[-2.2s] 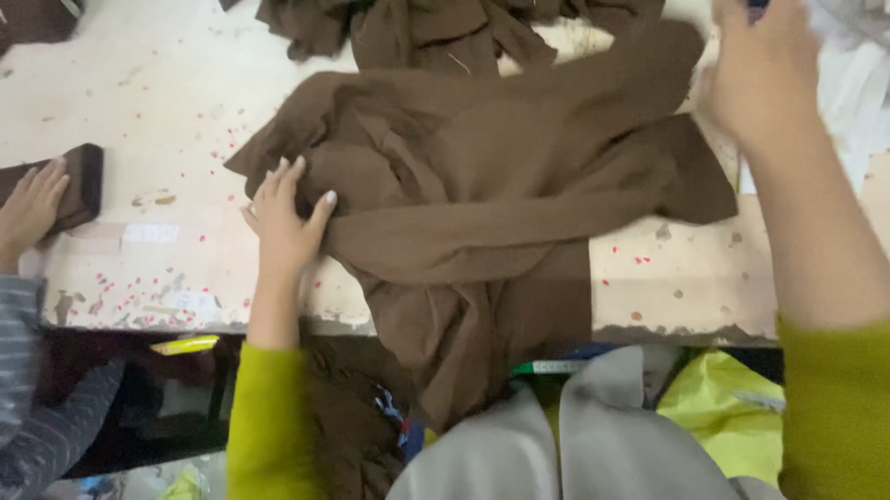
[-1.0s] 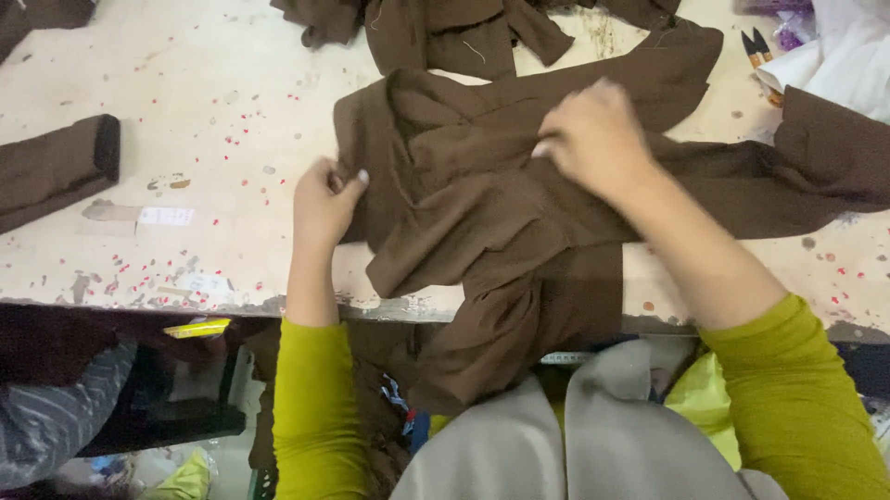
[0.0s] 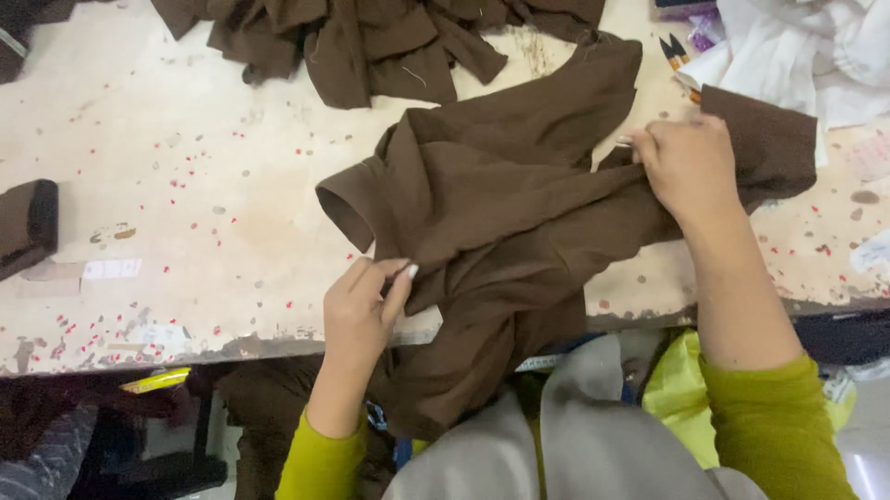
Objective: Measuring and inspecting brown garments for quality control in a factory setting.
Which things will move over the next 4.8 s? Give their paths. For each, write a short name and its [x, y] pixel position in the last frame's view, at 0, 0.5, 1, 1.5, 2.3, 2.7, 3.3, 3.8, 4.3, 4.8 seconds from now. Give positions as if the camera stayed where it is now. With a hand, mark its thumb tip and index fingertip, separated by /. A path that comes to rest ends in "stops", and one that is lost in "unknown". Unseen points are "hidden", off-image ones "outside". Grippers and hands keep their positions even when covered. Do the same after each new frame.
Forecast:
brown long-sleeved shirt: [521, 229] [525, 231] [508, 219] [527, 194] [512, 203] [501, 205] [495, 193] [511, 202] [522, 245] [535, 241]
left hand: [404, 271]/[400, 265] [427, 288]/[428, 285] [330, 203]/[353, 206] [419, 292]/[412, 286] [427, 264]/[413, 260] [452, 296]/[417, 269] [389, 269]/[382, 261] [421, 264]/[415, 248] [392, 267]/[405, 264] [384, 267]/[408, 262]
right hand: [644, 128]/[650, 144] [592, 168]/[577, 164] [455, 303]/[456, 306] [473, 251]/[471, 260] [461, 252]/[462, 263] [452, 247]/[443, 252] [468, 231]/[461, 240] [453, 251]/[454, 249] [531, 217]/[528, 162] [557, 191]/[533, 192]

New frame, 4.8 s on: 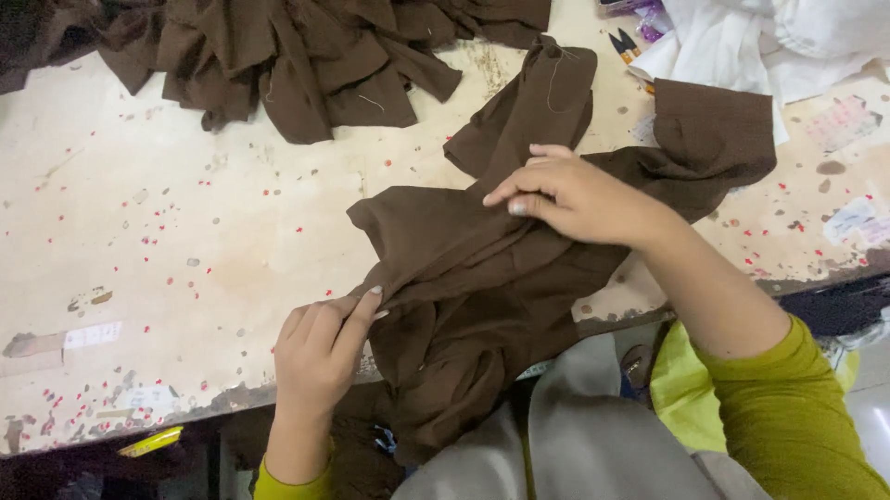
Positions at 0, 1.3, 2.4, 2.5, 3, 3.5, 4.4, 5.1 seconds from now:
brown long-sleeved shirt: [494, 257] [501, 264] [507, 266] [506, 267] [504, 268] [500, 263] [541, 245] [335, 317]
left hand: [348, 301]/[371, 294] [378, 308]/[386, 300] [366, 315]/[386, 308] [365, 316]/[386, 308] [369, 314]/[385, 305] [378, 320]/[367, 304] [407, 275]/[399, 251] unknown
right hand: [509, 205]/[487, 208] [522, 232]/[522, 231] [544, 225]/[539, 238] [542, 230]/[536, 235] [537, 241]/[534, 252] [538, 213]/[531, 227] [432, 257]/[426, 265] [469, 199]/[458, 156]

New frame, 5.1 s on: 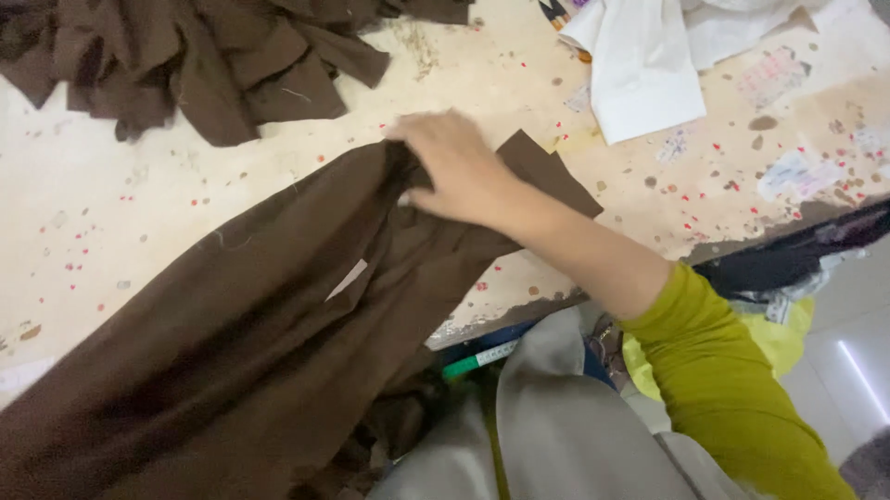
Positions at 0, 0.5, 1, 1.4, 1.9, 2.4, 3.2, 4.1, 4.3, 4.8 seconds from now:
brown long-sleeved shirt: [278, 340] [312, 314] [320, 296] [311, 279] [326, 298] [312, 297] [306, 297] [309, 294] [313, 282] [310, 288]
right hand: [410, 197]/[391, 154] [616, 51]/[600, 40] [544, 74]/[582, 58] [640, 84]/[638, 83] [604, 72]/[624, 72] [613, 62]/[626, 38] [649, 125]/[659, 117] [592, 203]/[653, 218] [645, 160]/[653, 172] [570, 22]/[570, 25]

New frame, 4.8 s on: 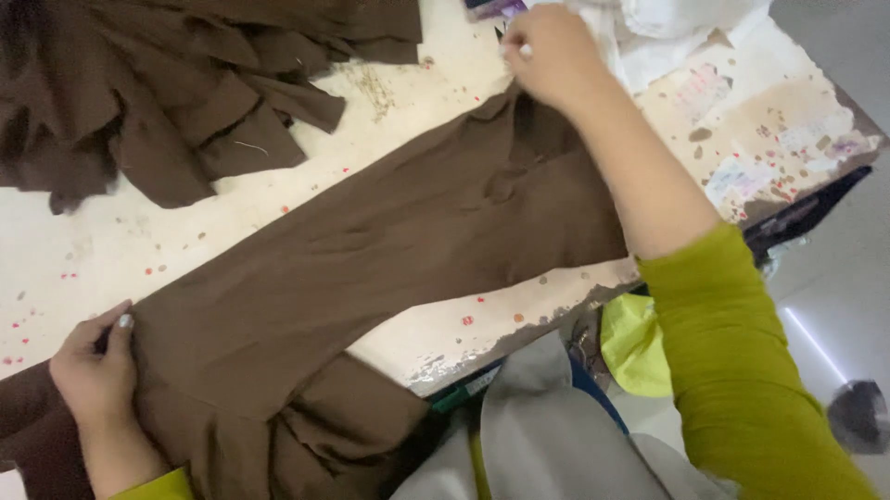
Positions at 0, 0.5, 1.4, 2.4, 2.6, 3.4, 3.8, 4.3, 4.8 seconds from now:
brown long-sleeved shirt: [285, 333] [277, 330] [276, 340] [274, 337] [274, 338] [268, 332] [274, 332] [269, 354] [278, 361]
left hand: [122, 320]/[124, 304] [120, 317]/[122, 302] [118, 319]/[121, 302] [105, 326]/[105, 310] [103, 328]/[106, 311] [113, 324]/[111, 314] [115, 320]/[119, 307] [86, 351]/[87, 336] [88, 353]/[90, 338]
right hand: [514, 49]/[514, 51] [478, 50]/[494, 34] [517, 53]/[520, 36] [600, 172]/[604, 173] [627, 178]/[634, 174] [518, 77]/[527, 66] [522, 82]/[533, 83] [594, 131]/[603, 111] [605, 133]/[613, 107]

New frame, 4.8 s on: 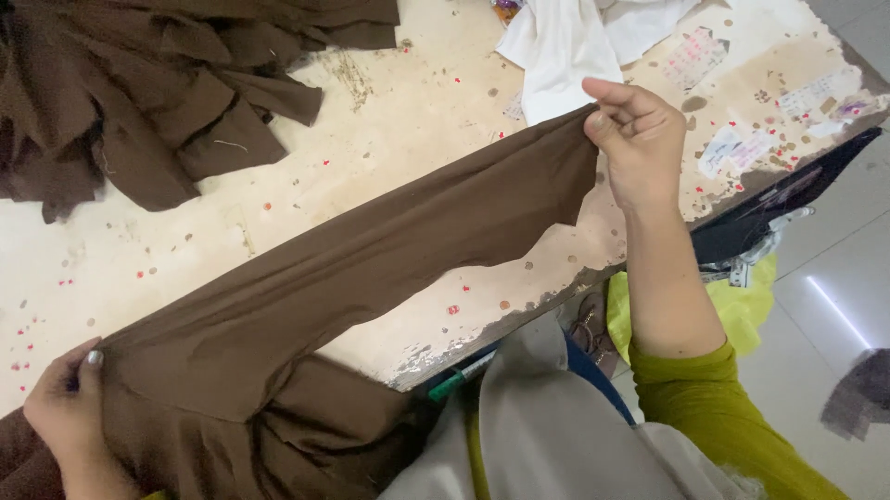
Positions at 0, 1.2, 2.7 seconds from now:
brown long-sleeved shirt: [264, 358] [347, 277] [259, 306]
left hand: [91, 356]/[91, 341] [224, 224]/[230, 217] [195, 218]/[201, 208]
right hand: [582, 111]/[590, 82] [454, 204]/[445, 155] [268, 477]/outside

